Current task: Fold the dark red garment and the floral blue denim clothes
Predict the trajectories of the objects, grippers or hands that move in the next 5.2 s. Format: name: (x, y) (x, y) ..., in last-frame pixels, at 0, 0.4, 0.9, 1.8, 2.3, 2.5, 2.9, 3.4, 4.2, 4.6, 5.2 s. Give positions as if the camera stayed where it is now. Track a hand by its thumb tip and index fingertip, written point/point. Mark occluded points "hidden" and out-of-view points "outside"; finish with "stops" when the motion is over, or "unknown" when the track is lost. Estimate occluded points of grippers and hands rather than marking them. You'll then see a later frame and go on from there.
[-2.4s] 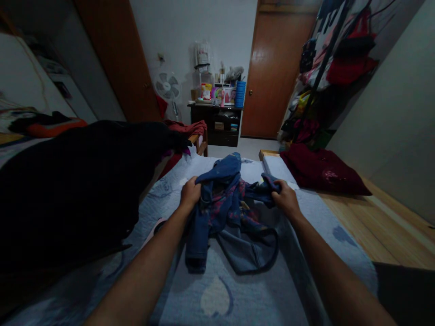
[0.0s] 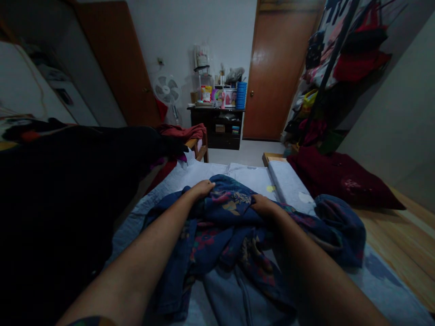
floral blue denim shirt: (230, 233) (229, 233) (230, 231) (228, 228) (228, 231) (227, 230) (230, 225) (232, 224) (234, 215) (236, 214) (232, 219)
left hand: (215, 186)/(213, 192) (210, 200)/(208, 197) (212, 190)/(206, 183) (208, 184)/(212, 183) (211, 183)/(212, 185) (203, 179)/(205, 177) (202, 183)/(206, 179) (205, 177)/(205, 175) (213, 193)/(216, 181) (215, 204)/(219, 194) (178, 250)/(196, 230)
right hand: (249, 206)/(249, 202) (252, 202)/(254, 197) (261, 197)/(260, 194) (248, 206)/(246, 211) (251, 210)/(252, 207) (260, 203)/(256, 201) (271, 190)/(265, 185) (275, 183)/(272, 182) (258, 188)/(257, 183) (259, 200)/(258, 196) (311, 219)/(299, 213)

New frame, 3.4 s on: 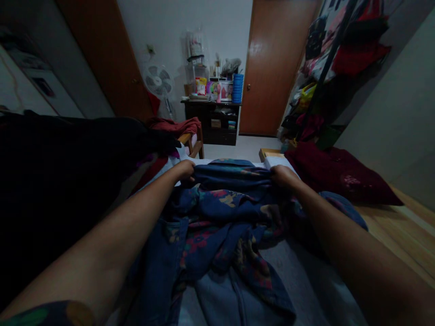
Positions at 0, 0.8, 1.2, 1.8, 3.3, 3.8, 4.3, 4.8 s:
floral blue denim shirt: (228, 225) (230, 214) (232, 214) (228, 220) (229, 236) (230, 229) (229, 230) (229, 234)
left hand: (199, 175)/(198, 172) (207, 191)/(211, 179) (209, 203)/(213, 193) (167, 256)/(188, 232) (141, 265)/(125, 237) outside (165, 319)/(177, 308) (184, 317)/(190, 308)
right hand: (273, 180)/(270, 179) (254, 186)/(253, 180) (256, 199)/(255, 194) (311, 218)/(298, 212) (316, 297)/(306, 276) (262, 279)/(257, 281) (264, 271)/(256, 271) outside

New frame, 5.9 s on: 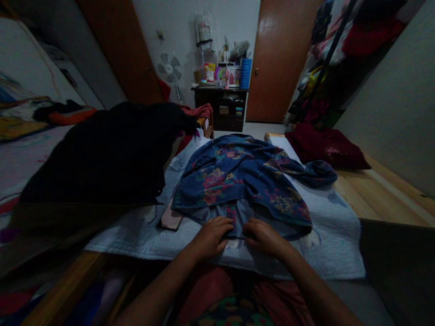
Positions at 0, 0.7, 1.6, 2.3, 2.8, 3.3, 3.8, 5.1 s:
floral blue denim shirt: (239, 176) (240, 176) (241, 177) (247, 178) (248, 178) (249, 179) (247, 182) (244, 184)
left hand: (226, 242)/(236, 229) (230, 225)/(236, 220) (228, 232)/(234, 229) (243, 236)/(247, 235) (220, 223)/(226, 213) (179, 211)/(185, 191) (188, 216)/(196, 201) (193, 227)/(204, 220)
right hand: (249, 240)/(246, 238) (257, 233)/(247, 226) (306, 227)/(305, 207) (339, 222)/(328, 210) (278, 219)/(270, 208) (272, 211)/(264, 200) (274, 223)/(264, 215) (272, 243)/(265, 237)

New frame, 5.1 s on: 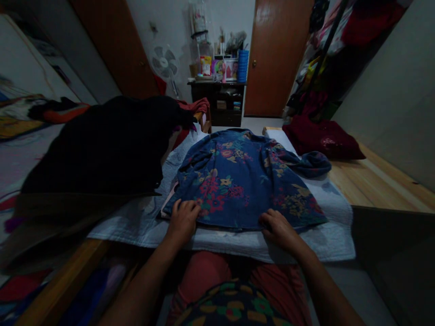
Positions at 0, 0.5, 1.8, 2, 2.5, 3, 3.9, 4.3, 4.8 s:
left hand: (191, 217)/(202, 211) (177, 213)/(182, 212) (232, 225)/(233, 228) (230, 227)/(231, 230) (240, 234)/(245, 227) (251, 223)/(249, 222) (265, 193)/(269, 182) (265, 190)/(264, 177) (266, 191)/(261, 174)
right hand: (267, 230)/(261, 225) (263, 226)/(260, 228) (266, 229)/(262, 229) (286, 212)/(282, 211) (319, 202)/(313, 212) (310, 204)/(309, 210) (311, 210)/(308, 210) (313, 165)/(318, 155) (327, 152)/(325, 146)

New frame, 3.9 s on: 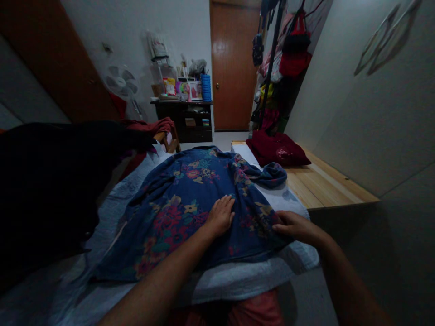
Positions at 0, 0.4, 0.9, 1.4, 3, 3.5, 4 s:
left hand: (232, 213)/(235, 201) (233, 208)/(231, 195) (234, 210)/(228, 192) (235, 211)/(229, 196) (216, 196)/(219, 199) (226, 201)/(225, 202) (215, 197)/(219, 192)
right hand: (273, 225)/(272, 225) (272, 176)/(275, 166) (280, 163)/(279, 158) (283, 161)/(283, 154) (251, 159)/(252, 159) (244, 162)/(245, 164) (247, 162)/(247, 162)

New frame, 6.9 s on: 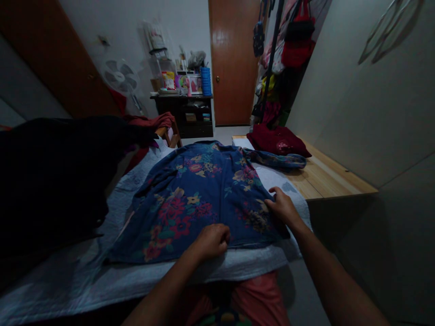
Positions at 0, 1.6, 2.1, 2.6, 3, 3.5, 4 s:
left hand: (221, 243)/(227, 243) (247, 247)/(247, 242) (247, 244)/(251, 246) (247, 252)/(258, 245) (212, 222)/(219, 214) (138, 211)/(144, 199) (176, 202)/(181, 193)
right hand: (266, 200)/(268, 192) (278, 223)/(274, 226) (281, 220)/(277, 222) (284, 223)/(283, 221) (232, 204)/(228, 196) (220, 210)/(224, 196) (218, 212)/(221, 198)

